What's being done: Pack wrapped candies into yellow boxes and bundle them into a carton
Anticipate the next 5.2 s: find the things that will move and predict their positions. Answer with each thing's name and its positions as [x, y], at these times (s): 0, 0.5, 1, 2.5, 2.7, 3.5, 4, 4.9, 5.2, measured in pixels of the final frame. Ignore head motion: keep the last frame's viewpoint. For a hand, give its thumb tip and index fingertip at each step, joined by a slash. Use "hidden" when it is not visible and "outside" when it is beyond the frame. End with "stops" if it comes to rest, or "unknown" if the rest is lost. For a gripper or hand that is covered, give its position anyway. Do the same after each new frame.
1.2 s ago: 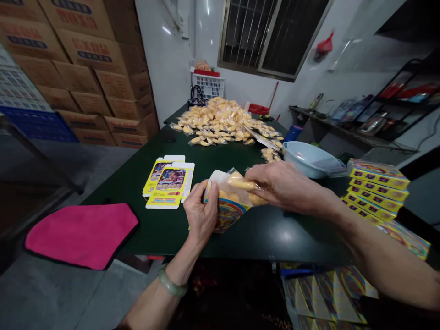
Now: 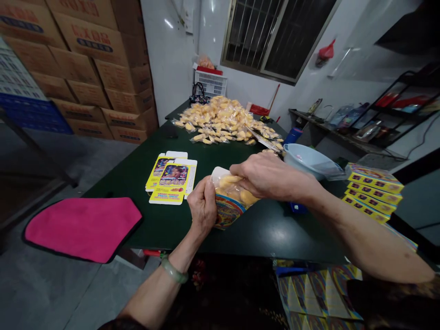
handful of wrapped yellow candies: [235, 187] [226, 185] [218, 197] [236, 189] [235, 187] [233, 193] [228, 192] [228, 189] [222, 194]
left hand: [210, 182]/[217, 182] [214, 181]/[216, 183] [217, 180]/[213, 187] [211, 186]/[220, 184] [211, 187]/[221, 187] [215, 190]/[223, 185] stops
right hand: [240, 179]/[239, 182] [230, 179]/[227, 178] [239, 188]/[241, 173] [248, 187]/[250, 191] [246, 187]/[246, 191] [247, 201]/[236, 198] [251, 203]/[240, 206] [234, 190]/[233, 184] [234, 193]/[232, 195]

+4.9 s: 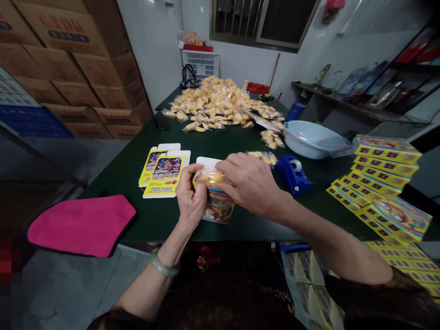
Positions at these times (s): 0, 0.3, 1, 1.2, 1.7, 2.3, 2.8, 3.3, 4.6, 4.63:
yellow printed candy box: [219, 202] [217, 200] [217, 197] [216, 199] [223, 198] [221, 199] [220, 197] [220, 199] [228, 207] [229, 205]
handful of wrapped yellow candies: [213, 178] [209, 183] [215, 178] [212, 184] [223, 186] hidden hidden hidden hidden hidden
left hand: [202, 180]/[204, 172] [200, 180]/[196, 172] [202, 175]/[206, 172] [199, 179]/[204, 175] [206, 175]/[196, 166] [207, 181]/[209, 184] [213, 183]/[216, 178] [216, 189]/[220, 187] [223, 220]/[229, 209] [223, 216]/[229, 206]
right hand: [219, 179]/[219, 172] [222, 182]/[220, 184] [231, 178]/[225, 181] [229, 194]/[221, 195] [256, 184]/[249, 175] [243, 184]/[237, 184] [239, 188]/[232, 181] [238, 193]/[233, 191] [235, 221]/[234, 209] [235, 218]/[233, 208]

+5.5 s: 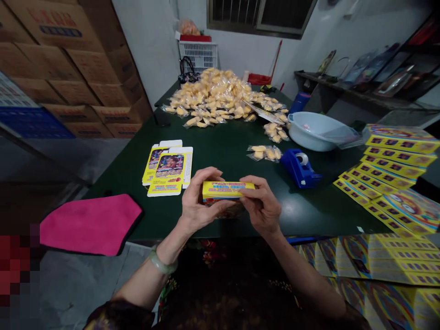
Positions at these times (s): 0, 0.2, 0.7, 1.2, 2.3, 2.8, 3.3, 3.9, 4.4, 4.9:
yellow printed candy box: [227, 195] [228, 195] [226, 183] [225, 181] [225, 185] [228, 184] [224, 181] [224, 180] [225, 182] [228, 186]
left hand: [234, 204]/[219, 173] [231, 198]/[230, 190] [223, 177]/[223, 176] [226, 183]/[225, 175] [225, 182]/[226, 174] [225, 183]/[225, 178] [224, 183]/[223, 178] [221, 186]/[227, 178] [223, 188]/[231, 172] [221, 188]/[233, 177]
right hand: [242, 197]/[240, 194] [242, 198]/[240, 195] [307, 171]/[305, 166] [311, 166]/[312, 171] [314, 176]/[312, 179] [247, 192]/[249, 200] [229, 182]/[231, 194] [223, 180]/[228, 191] [225, 187]/[228, 193] [224, 192]/[228, 202]

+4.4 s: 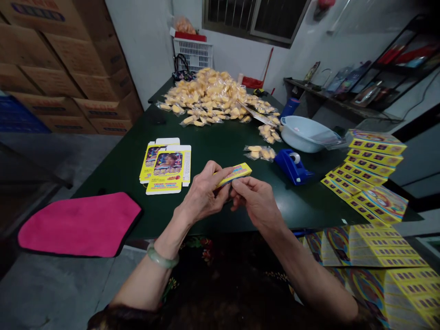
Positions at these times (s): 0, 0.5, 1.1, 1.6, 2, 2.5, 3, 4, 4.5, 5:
yellow printed candy box: [231, 178] [236, 183] [233, 181] [223, 185] [216, 192] [213, 191] [231, 196] outside outside [401, 181]
left hand: [229, 184]/[237, 168] [229, 183]/[239, 173] [232, 178]/[227, 167] [226, 192]/[211, 182] [216, 190]/[204, 185] [217, 189]/[205, 184] [240, 201]/[225, 192] [292, 191]/[279, 176] [252, 192]/[241, 179] [189, 180]/[180, 167]
right hand: [233, 182]/[234, 188] [232, 187]/[234, 197] [232, 201]/[237, 210] [236, 205]/[237, 210] [245, 201]/[240, 209] [241, 206]/[239, 212] [290, 211]/[291, 212] outside [413, 203]/[413, 207] [366, 198]/[368, 200]

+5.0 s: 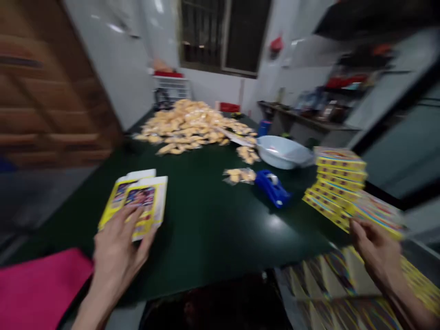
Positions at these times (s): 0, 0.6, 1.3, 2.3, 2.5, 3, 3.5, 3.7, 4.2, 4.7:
yellow printed candy box: [142, 202] [142, 202] [141, 207] [194, 234] [199, 240] [196, 248] [194, 251] [195, 253] [192, 263] [190, 256]
left hand: [153, 228]/[143, 213] [163, 247]/[147, 229] [157, 248]/[151, 231] [193, 247]/[192, 224] [192, 254]/[178, 209] [177, 247]/[187, 235] [173, 240]/[174, 241] [166, 249]/[177, 249] [176, 259]/[185, 258] [189, 270]/[181, 266]
right hand: [343, 218]/[345, 219] [129, 191]/[135, 185] [128, 190]/[138, 183] [226, 237]/[227, 229] [223, 231]/[226, 211] [222, 235]/[215, 233] [222, 230]/[215, 229] [222, 248]/[213, 235] [220, 244]/[211, 242] [211, 260]/[205, 255]

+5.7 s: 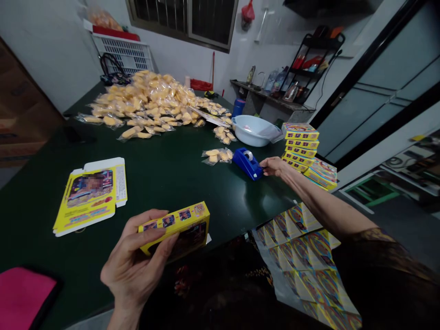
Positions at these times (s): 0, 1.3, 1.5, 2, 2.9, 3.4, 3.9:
yellow printed candy box: [176, 231] [177, 228] [176, 228] [177, 229] [176, 222] [188, 234] [170, 213]
left hand: [174, 234]/[166, 234] [174, 224]/[159, 227] [174, 225]/[160, 228] [175, 228]/[163, 235] [160, 212]/[164, 196] [164, 196]/[163, 200] [182, 228]/[152, 190]
right hand: [258, 158]/[258, 160] [188, 225]/[206, 183] [188, 224]/[204, 191] [185, 219]/[201, 198] [195, 235]/[199, 214] [217, 247]/[199, 245] [200, 171]/[206, 156]

